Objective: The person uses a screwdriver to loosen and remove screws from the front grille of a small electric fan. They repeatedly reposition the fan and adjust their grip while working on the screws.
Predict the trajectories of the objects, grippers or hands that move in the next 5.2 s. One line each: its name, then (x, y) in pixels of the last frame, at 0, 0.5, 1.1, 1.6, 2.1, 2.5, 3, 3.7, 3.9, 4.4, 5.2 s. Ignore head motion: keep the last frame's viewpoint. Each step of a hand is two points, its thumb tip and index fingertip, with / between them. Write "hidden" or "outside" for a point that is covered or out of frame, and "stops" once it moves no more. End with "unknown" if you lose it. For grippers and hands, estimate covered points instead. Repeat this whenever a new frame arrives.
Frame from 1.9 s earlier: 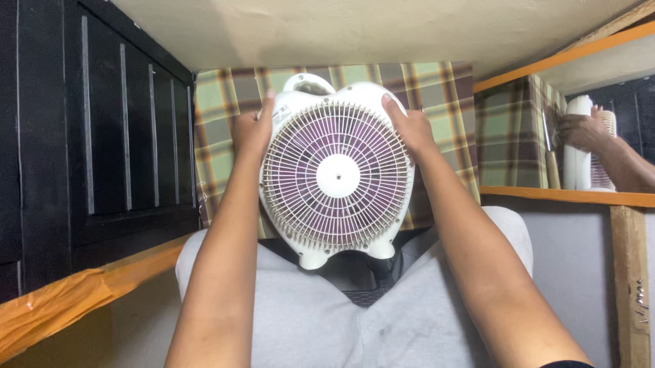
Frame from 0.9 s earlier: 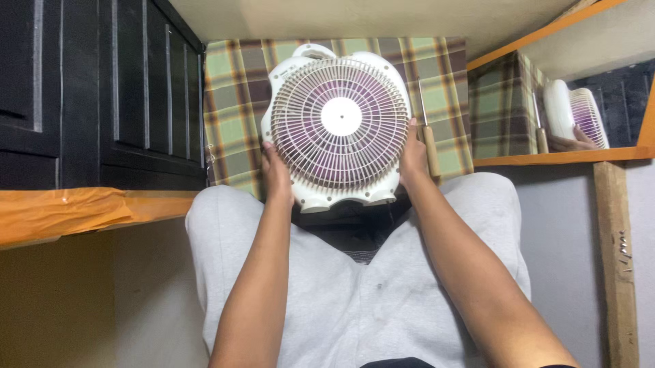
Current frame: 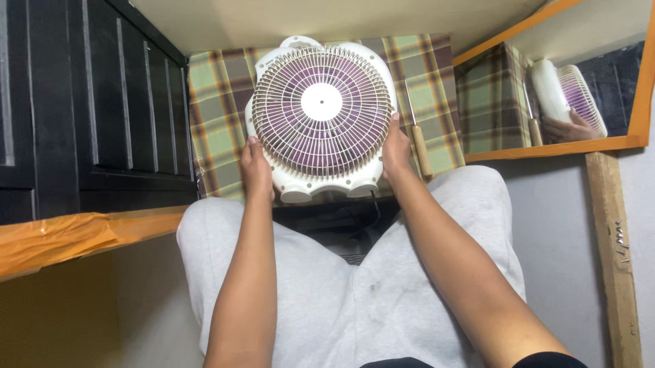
left hand: (252, 140)/(259, 136) (250, 142)/(257, 138) (248, 143)/(253, 138) (250, 140)/(254, 136) (250, 138)/(258, 136) (255, 138)/(252, 132) (256, 139)/(249, 131) (275, 161)/(281, 175) (293, 171)/(284, 170) (299, 177)/(299, 172) (281, 163)/(282, 159)
right hand: (398, 115)/(379, 124) (391, 137)/(375, 143) (383, 192)/(380, 198) (400, 173)/(392, 174) (376, 193)/(377, 204) (396, 153)/(382, 163) (391, 142)/(380, 144) (388, 138)/(373, 138) (357, 169)/(375, 148) (350, 171)/(348, 173) (368, 167)/(357, 171)

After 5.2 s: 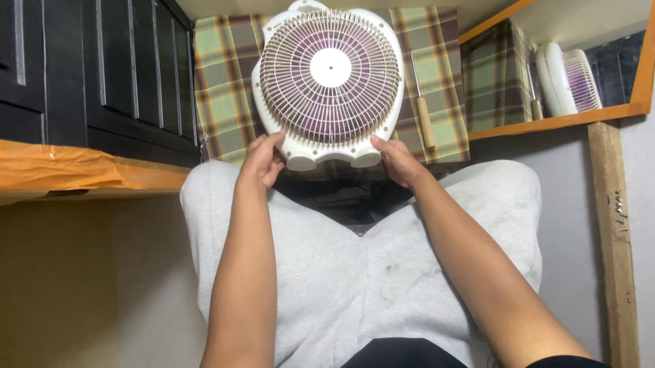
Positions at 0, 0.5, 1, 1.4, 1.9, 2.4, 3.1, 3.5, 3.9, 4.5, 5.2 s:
white electric fan with purple blades: (329, 84) (325, 84) (327, 78) (328, 90) (331, 91) (334, 97) (335, 97) (332, 99) (327, 98) (321, 102) (324, 89)
left hand: (285, 134)/(285, 131) (276, 132)/(262, 122) (268, 119)/(263, 118) (255, 102)/(261, 102) (259, 103)/(260, 104) (259, 85)/(267, 85) (263, 83)/(268, 83) (260, 91)/(262, 93) (260, 111)/(263, 114) (270, 136)/(268, 125) (271, 128)/(266, 126)
right hand: (372, 138)/(361, 145) (402, 105)/(379, 102) (396, 100)/(382, 101) (404, 74)/(384, 89) (399, 70)/(386, 82) (383, 46)/(375, 70) (390, 48)/(382, 68) (400, 43)/(384, 55) (398, 92)/(395, 98) (391, 105)/(382, 105) (381, 120)/(373, 132)

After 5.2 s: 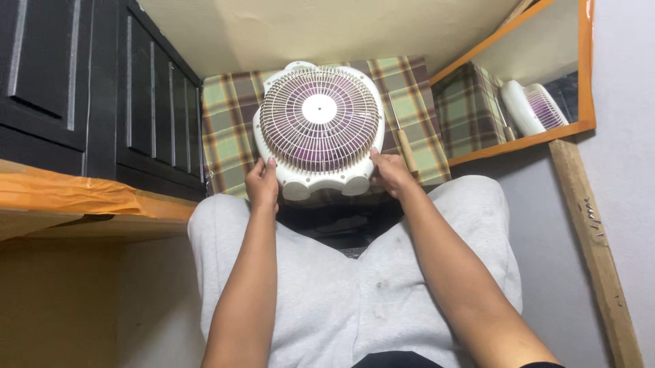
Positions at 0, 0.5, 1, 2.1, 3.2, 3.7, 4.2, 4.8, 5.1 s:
left hand: (272, 161)/(267, 159) (300, 168)/(293, 163) (298, 169)/(296, 168) (320, 172)/(329, 176) (338, 175)/(335, 180) (339, 175)/(337, 181) (339, 182)/(339, 184) (334, 185)/(332, 190) (356, 201)/(353, 205)
right hand: (373, 150)/(365, 161) (356, 165)/(361, 155) (357, 163)/(356, 166) (346, 167)/(340, 172) (354, 166)/(346, 173) (355, 165)/(348, 175) (363, 164)/(362, 169) (377, 162)/(379, 160) (398, 166)/(401, 156)

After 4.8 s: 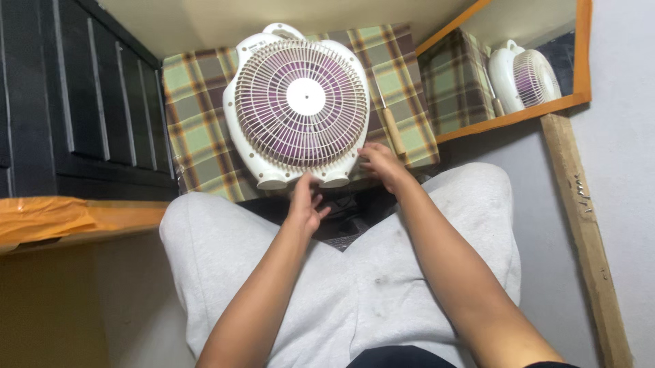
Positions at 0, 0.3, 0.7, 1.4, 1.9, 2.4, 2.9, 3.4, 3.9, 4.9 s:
wooden-handled screwdriver: (387, 111) (387, 111) (382, 113) (413, 131) (379, 125) (369, 135) stops
left hand: (315, 177)/(314, 182) (339, 194)/(337, 199) (359, 191)/(360, 187) (364, 185)/(363, 179) (359, 183)/(358, 178) (362, 188)/(359, 179) (489, 183)/(492, 175) (554, 181)/(553, 177) (532, 183)/(541, 179) (278, 175)/(279, 165)
right hand: (360, 150)/(362, 146) (382, 153)/(384, 142) (380, 157)/(399, 143) (431, 147)/(436, 137) (389, 159)/(398, 145) (406, 156)/(412, 141) (545, 207)/(541, 201) (540, 211)/(539, 207) (533, 206)/(530, 203) (376, 167)/(388, 152)

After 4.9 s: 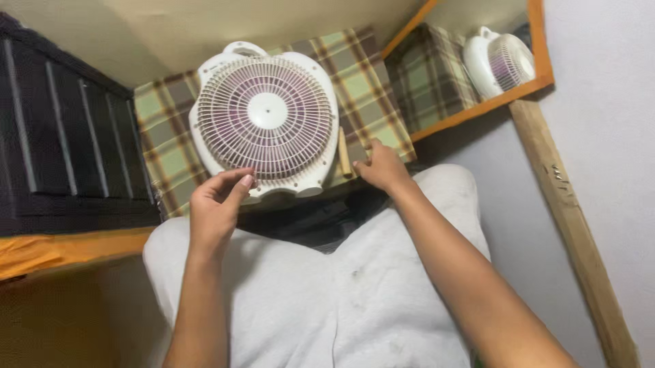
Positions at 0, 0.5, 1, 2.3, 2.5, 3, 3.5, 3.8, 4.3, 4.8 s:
white electric fan with purple blades: (265, 120) (265, 120) (265, 120) (265, 120) (265, 120) (265, 120) (265, 120) (265, 120) (255, 112) (242, 112)
wooden-handled screwdriver: (342, 135) (342, 135) (378, 109) (280, 130) (273, 132) (276, 132) (266, 135) (264, 135) (241, 145) (212, 161)
left hand: (252, 180)/(254, 171) (229, 180)/(227, 173) (229, 176)/(228, 171) (244, 183)/(245, 175) (245, 184)/(246, 178) (249, 186)/(248, 180) (251, 186)/(250, 180) (240, 179)/(238, 175) (238, 175)/(242, 174) (242, 177)/(223, 169)
right hand: (356, 164)/(368, 148) (348, 159)/(366, 134) (400, 99)/(406, 93) (317, 120)/(338, 89) (315, 121)/(330, 91) (318, 122)/(330, 94) (305, 126)/(314, 102) (303, 127)/(314, 101) (267, 150)/(273, 117) (241, 162)/(230, 138)

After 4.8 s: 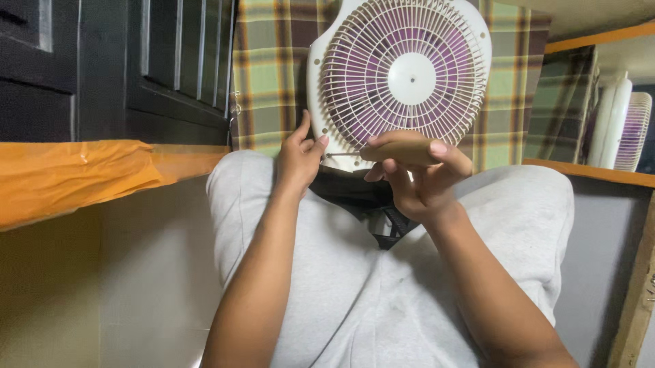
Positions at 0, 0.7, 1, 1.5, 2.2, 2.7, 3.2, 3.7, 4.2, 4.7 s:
wooden-handled screwdriver: (379, 153) (358, 150) (353, 167) (351, 166) (350, 169) (355, 168) (355, 164) (355, 165) (361, 157) (361, 158)
right hand: (387, 156)/(428, 144) (375, 156)/(393, 132) (341, 179)/(373, 161) (352, 171)/(373, 159) (357, 180)/(368, 170) (350, 188)/(373, 162) (374, 179)/(384, 165) (359, 177)/(382, 161) (371, 160)/(389, 147) (369, 164)/(391, 149)

